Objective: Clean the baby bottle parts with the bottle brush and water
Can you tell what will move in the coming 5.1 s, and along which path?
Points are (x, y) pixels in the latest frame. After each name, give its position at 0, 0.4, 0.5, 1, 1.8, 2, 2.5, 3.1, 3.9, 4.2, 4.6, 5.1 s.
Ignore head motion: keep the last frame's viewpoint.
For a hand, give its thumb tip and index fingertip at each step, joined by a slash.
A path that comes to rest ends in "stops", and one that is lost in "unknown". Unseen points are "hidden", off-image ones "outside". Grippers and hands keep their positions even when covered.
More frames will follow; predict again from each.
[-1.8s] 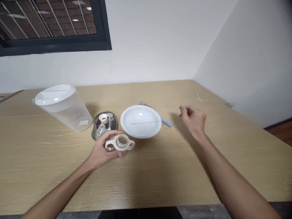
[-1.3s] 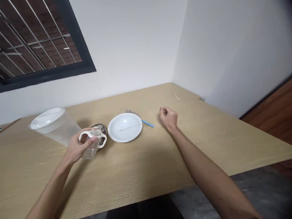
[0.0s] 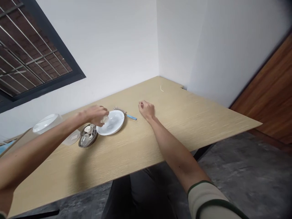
clear baby bottle with white handles: (102, 119) (104, 121) (102, 121) (96, 121) (80, 129) (84, 133) (89, 142) (98, 144) (102, 144) (103, 144) (101, 143) (100, 143)
left hand: (103, 124)/(106, 119) (104, 126)/(109, 120) (104, 125)/(109, 119) (100, 125)/(103, 117) (69, 129)/(79, 121) (75, 136)/(80, 123) (74, 143)/(88, 131) (98, 151)/(95, 135) (100, 150)/(99, 136) (100, 151)/(100, 136) (97, 153)/(96, 134) (71, 128)/(76, 132)
right hand: (138, 104)/(140, 104) (138, 104)/(140, 104) (138, 105)/(141, 104) (138, 104)/(141, 106) (142, 105)/(143, 108) (141, 105)/(143, 109) (140, 107)/(142, 110) (137, 108)/(140, 110) stops

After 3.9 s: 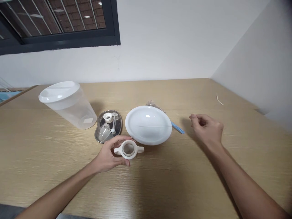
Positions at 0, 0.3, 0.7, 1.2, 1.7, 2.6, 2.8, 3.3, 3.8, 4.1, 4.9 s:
bottle straw with weighted ball and clear disc: (114, 122) (114, 122) (114, 122) (114, 122) (114, 122) (114, 124) (112, 124) (118, 120) (139, 149) (135, 150) (132, 153)
left hand: (131, 166)/(130, 140) (131, 166)/(131, 138) (127, 170)/(129, 137) (94, 113)/(97, 120) (117, 110)/(112, 111) (114, 114)/(110, 113) (111, 115)/(105, 114) (109, 119)/(108, 105) (126, 141)/(126, 125) (127, 148)/(128, 130) (130, 158)/(131, 143)

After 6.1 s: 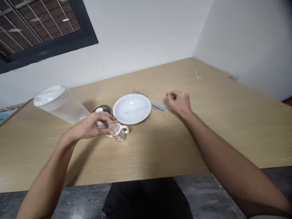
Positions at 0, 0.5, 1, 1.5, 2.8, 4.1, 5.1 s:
white bottle collar ring: (99, 111) (99, 111) (99, 111) (99, 111) (99, 111) (98, 108) (88, 108)
clear silicone nipple: hidden (98, 120) (98, 120) (97, 120) (98, 111) (96, 107) (84, 108)
left hand: (115, 133)/(114, 128) (115, 132)/(118, 124) (117, 132)/(117, 121) (117, 134)/(114, 122) (117, 133)/(114, 122) (117, 132)/(115, 122) (97, 121)/(75, 112)
right hand: (167, 94)/(168, 99) (168, 93)/(170, 99) (126, 95)/(127, 96) (100, 117)/(100, 119) (96, 111)/(98, 109) (98, 111)/(95, 107) (84, 118)/(80, 103)

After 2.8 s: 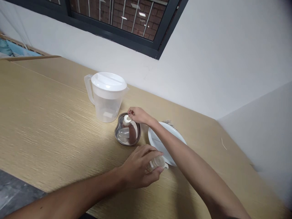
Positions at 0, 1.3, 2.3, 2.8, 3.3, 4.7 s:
white bottle collar ring: (127, 120) (133, 116) (167, 133) (172, 132) (162, 136) (156, 135)
clear silicone nipple: (128, 117) (133, 115) (168, 134) (173, 132) (163, 136) (157, 136)
left hand: (161, 169)/(164, 155) (161, 169)/(164, 155) (150, 144)/(145, 124) (161, 135)/(167, 125) (155, 139)/(159, 131) (153, 140)/(151, 132)
right hand: (126, 116)/(128, 114) (133, 120)/(130, 113) (158, 143)/(162, 123) (175, 134)/(173, 125) (166, 137)/(161, 129) (167, 143)/(159, 130)

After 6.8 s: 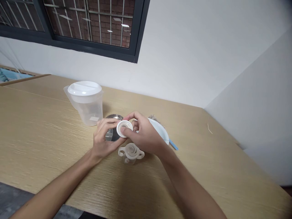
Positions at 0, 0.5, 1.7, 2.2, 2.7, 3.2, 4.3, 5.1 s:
white bottle collar ring: (125, 128) (124, 128) (124, 127) (123, 127) (141, 128) (142, 141) (134, 149) (132, 151)
clear silicone nipple: (125, 128) (124, 127) (124, 127) (124, 127) (143, 127) (147, 138) (136, 146) (135, 147)
left hand: (126, 133)/(121, 126) (125, 133)/(121, 123) (126, 134)/(122, 122) (126, 134)/(121, 119) (131, 149)/(131, 123) (134, 154)/(138, 147) (132, 158)/(138, 146) (133, 161)/(135, 146)
right hand: (122, 127)/(124, 123) (125, 129)/(124, 122) (130, 121)/(127, 122) (125, 116)/(123, 127) (142, 123)/(141, 122) (141, 144)/(140, 134) (133, 151)/(131, 146) (139, 154)/(126, 149)

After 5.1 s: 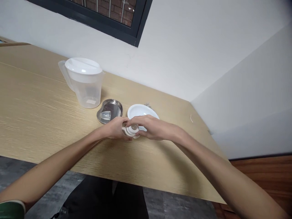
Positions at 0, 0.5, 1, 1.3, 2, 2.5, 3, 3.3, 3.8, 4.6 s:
clear baby bottle with white handles: (130, 133) (128, 133) (128, 133) (127, 134) (127, 135) (125, 135) (125, 136) (126, 135) (124, 137) (127, 140)
right hand: (138, 133)/(126, 128) (134, 134)/(125, 132) (134, 133)/(126, 128) (137, 132)/(126, 135) (118, 125)/(134, 131) (128, 135)/(132, 128) (127, 136)/(133, 130) (116, 127)/(135, 133) (125, 133)/(134, 126) (123, 131)/(129, 127)

